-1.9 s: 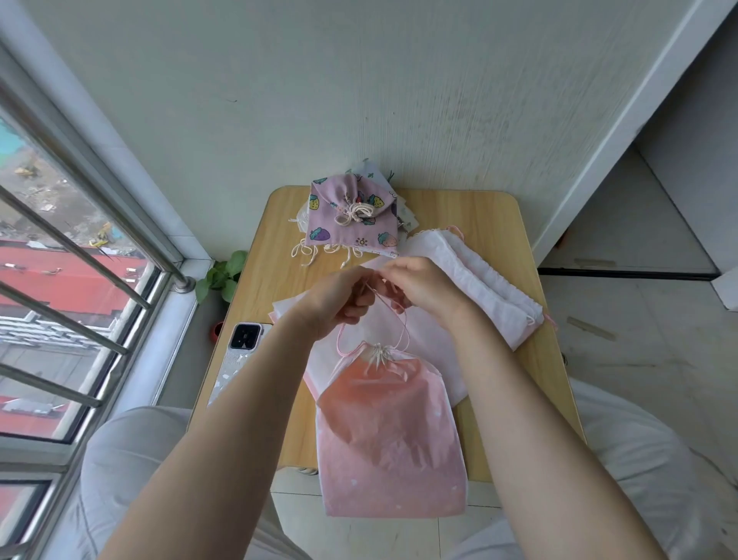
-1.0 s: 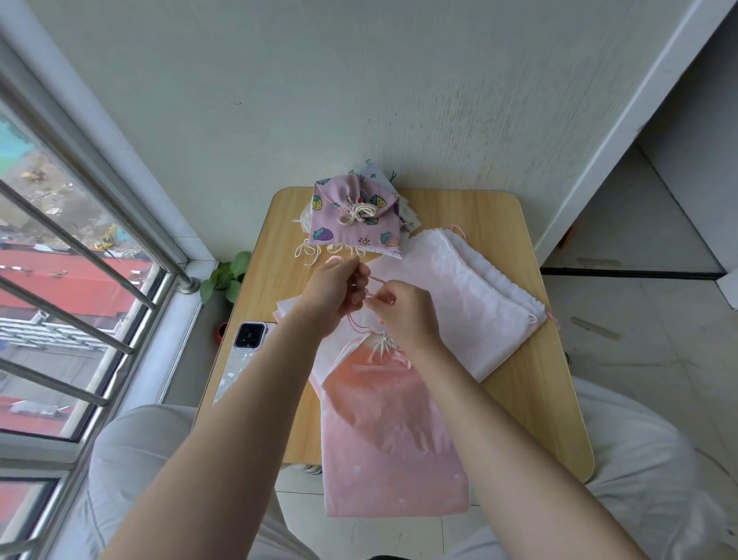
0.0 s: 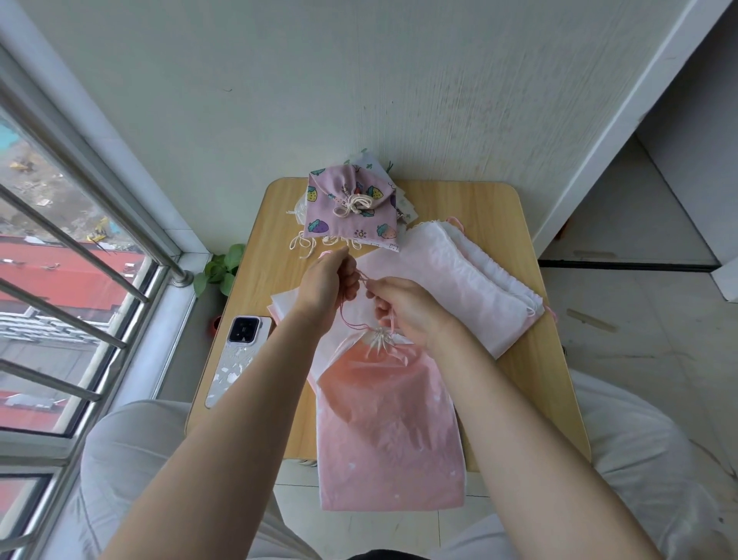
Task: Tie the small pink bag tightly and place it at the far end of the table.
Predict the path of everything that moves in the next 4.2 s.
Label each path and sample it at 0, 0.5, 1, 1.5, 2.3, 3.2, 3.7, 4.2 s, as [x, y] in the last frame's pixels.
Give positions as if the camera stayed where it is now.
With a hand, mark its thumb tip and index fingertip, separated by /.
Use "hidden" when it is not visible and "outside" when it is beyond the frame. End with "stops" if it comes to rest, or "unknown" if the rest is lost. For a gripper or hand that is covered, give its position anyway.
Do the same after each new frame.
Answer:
left hand: [345, 252]/[342, 272] [344, 258]/[358, 277] [346, 248]/[355, 270] [347, 246]/[356, 269] [340, 274]/[346, 297] [319, 290]/[309, 267] [373, 308]/[350, 328] [373, 296]/[385, 304]
right hand: [369, 283]/[368, 298] [385, 281]/[374, 278] [378, 289]/[373, 294] [369, 303]/[364, 306] [409, 290]/[419, 300] [396, 298]/[413, 308] [388, 302]/[410, 308] [383, 306]/[394, 315]

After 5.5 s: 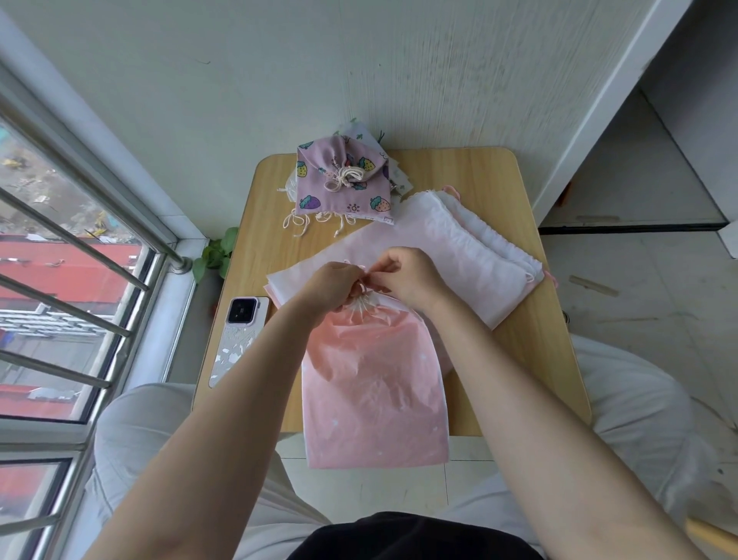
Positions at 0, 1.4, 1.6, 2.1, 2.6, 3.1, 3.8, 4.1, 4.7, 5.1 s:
small pink drawstring bag: [375, 382] [375, 386] [374, 386] [374, 388] [358, 390] [355, 383] [362, 363] [364, 315] [361, 307] [353, 310]
left hand: [359, 273]/[360, 290] [371, 288]/[368, 282] [373, 286]/[366, 288] [364, 288]/[366, 289] [382, 292]/[375, 287] [372, 274]/[367, 284] [359, 273]/[348, 282] [371, 272]/[357, 250] [315, 242]/[320, 270] [311, 293]/[307, 291]
right hand: [366, 281]/[373, 276] [377, 281]/[377, 278] [378, 279]/[375, 276] [379, 285]/[374, 293] [381, 290]/[386, 293] [380, 285]/[375, 284] [405, 258]/[405, 261] [410, 216]/[405, 220] [358, 319]/[360, 321] [372, 275]/[382, 269]

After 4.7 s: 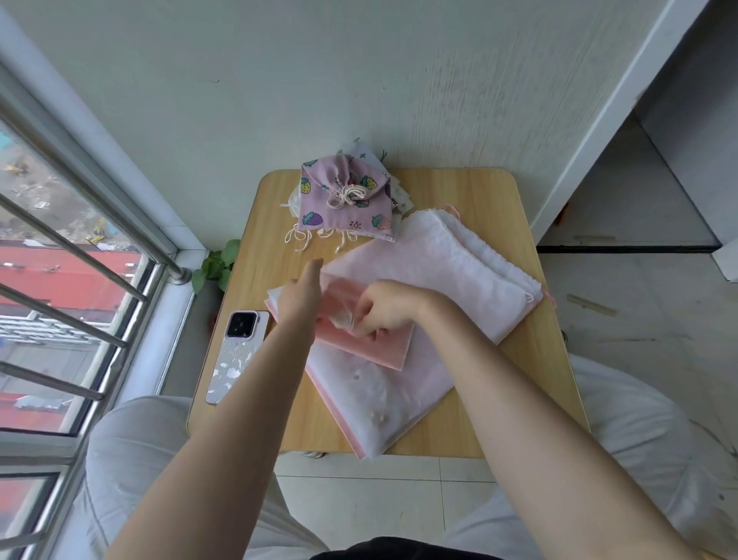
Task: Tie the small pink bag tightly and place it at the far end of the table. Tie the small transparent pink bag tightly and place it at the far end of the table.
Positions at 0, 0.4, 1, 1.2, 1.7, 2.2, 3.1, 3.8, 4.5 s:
small pink drawstring bag: [362, 324] [354, 327] [341, 181] [337, 159] [340, 166] [370, 180] stops
translucent white drawstring bag: [423, 341] [423, 341] [423, 341] [423, 341] [423, 341] [406, 314] [385, 367] [356, 406] [364, 407]
left hand: [317, 258]/[321, 286] [311, 308]/[307, 306] [301, 174]/[304, 171] [300, 181]/[303, 173] [302, 184]/[295, 194] [351, 269]/[337, 260] [364, 254]/[364, 261] [260, 269]/[273, 267] [242, 283]/[261, 283]
right hand: [358, 335]/[360, 338] [372, 292]/[382, 286] [381, 150]/[374, 146] [353, 161]/[348, 140] [355, 179]/[356, 164] [451, 258]/[459, 246] [404, 255]/[392, 232] [366, 255]/[371, 266] [458, 255]/[453, 266]

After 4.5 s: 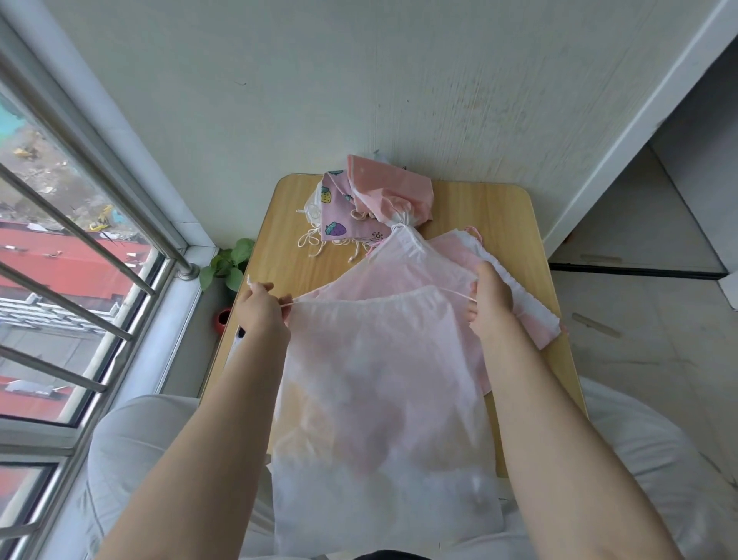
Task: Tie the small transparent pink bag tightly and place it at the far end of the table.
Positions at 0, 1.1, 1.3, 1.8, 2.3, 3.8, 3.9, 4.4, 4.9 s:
translucent white drawstring bag: [383, 421] [397, 429] [399, 432] [398, 422] [402, 401] [407, 403] [408, 405] [398, 418] [400, 419]
left hand: [256, 285]/[276, 286] [288, 274]/[287, 298] [289, 276]/[288, 300] [319, 297]/[313, 300] [324, 257]/[312, 272] [395, 286]/[385, 296] [394, 288]/[388, 294] [385, 278]/[391, 285] [400, 283]/[410, 296]
right hand: [474, 270]/[468, 281] [464, 250]/[462, 255] [468, 254]/[467, 264] [414, 285]/[446, 291] [436, 268]/[437, 278] [422, 263]/[438, 275] [406, 279]/[426, 291] [418, 262]/[405, 257] [386, 248]/[371, 232]

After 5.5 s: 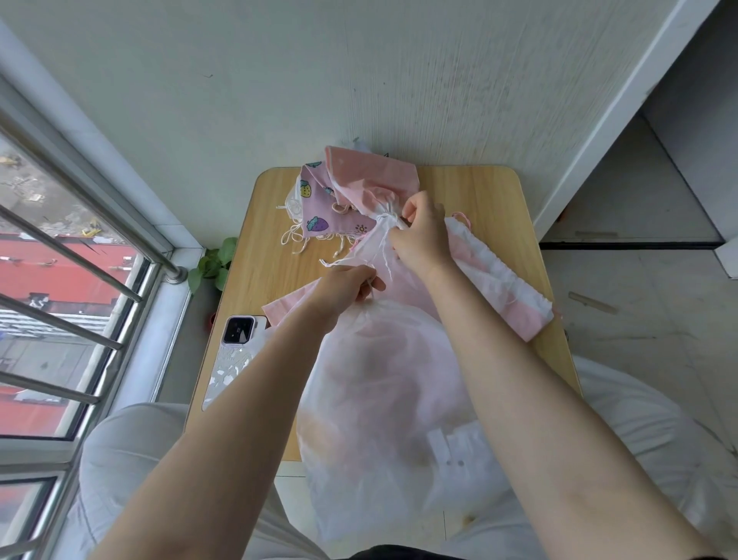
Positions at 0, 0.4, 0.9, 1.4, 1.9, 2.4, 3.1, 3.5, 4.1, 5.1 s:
translucent white drawstring bag: [392, 416] [391, 414] [390, 412] [392, 408] [391, 408] [387, 405] [390, 408] [392, 405] [395, 398] [396, 412]
left hand: [371, 274]/[383, 289] [367, 275]/[371, 287] [354, 271]/[368, 282] [366, 270]/[373, 279] [372, 284]/[373, 279] [365, 283]/[372, 276] [367, 276]/[366, 269] [364, 270]/[368, 283] [347, 283]/[354, 293] [352, 272]/[349, 294]
right hand: [404, 233]/[404, 218] [378, 270]/[362, 268] [396, 259]/[391, 262] [378, 281]/[380, 291] [375, 288]/[377, 303] [373, 289]/[364, 284] [393, 277]/[389, 276] [425, 241]/[423, 238] [391, 265]/[411, 275] [383, 280]/[384, 285]

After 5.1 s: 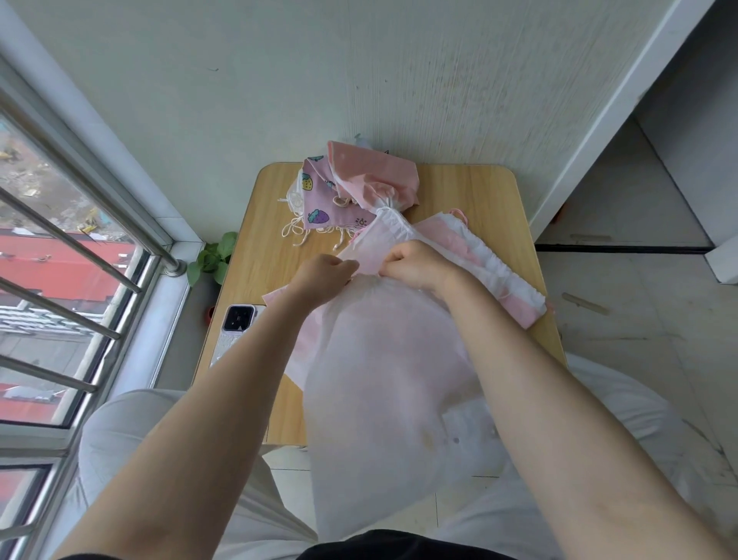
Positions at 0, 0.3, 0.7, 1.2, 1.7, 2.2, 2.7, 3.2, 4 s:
left hand: [352, 262]/[348, 284] [349, 252]/[361, 261] [373, 265]/[376, 272] [370, 268]/[378, 280] [362, 267]/[366, 283] [371, 264]/[362, 258] [369, 266]/[368, 266] [377, 266]/[369, 273] [368, 267]/[365, 272]
right hand: [382, 271]/[383, 276] [390, 272]/[394, 276] [377, 262]/[388, 272] [379, 231]/[358, 214] [378, 270]/[379, 267] [371, 281]/[378, 265] [376, 270]/[378, 264] [382, 260]/[373, 261] [385, 262]/[378, 256]

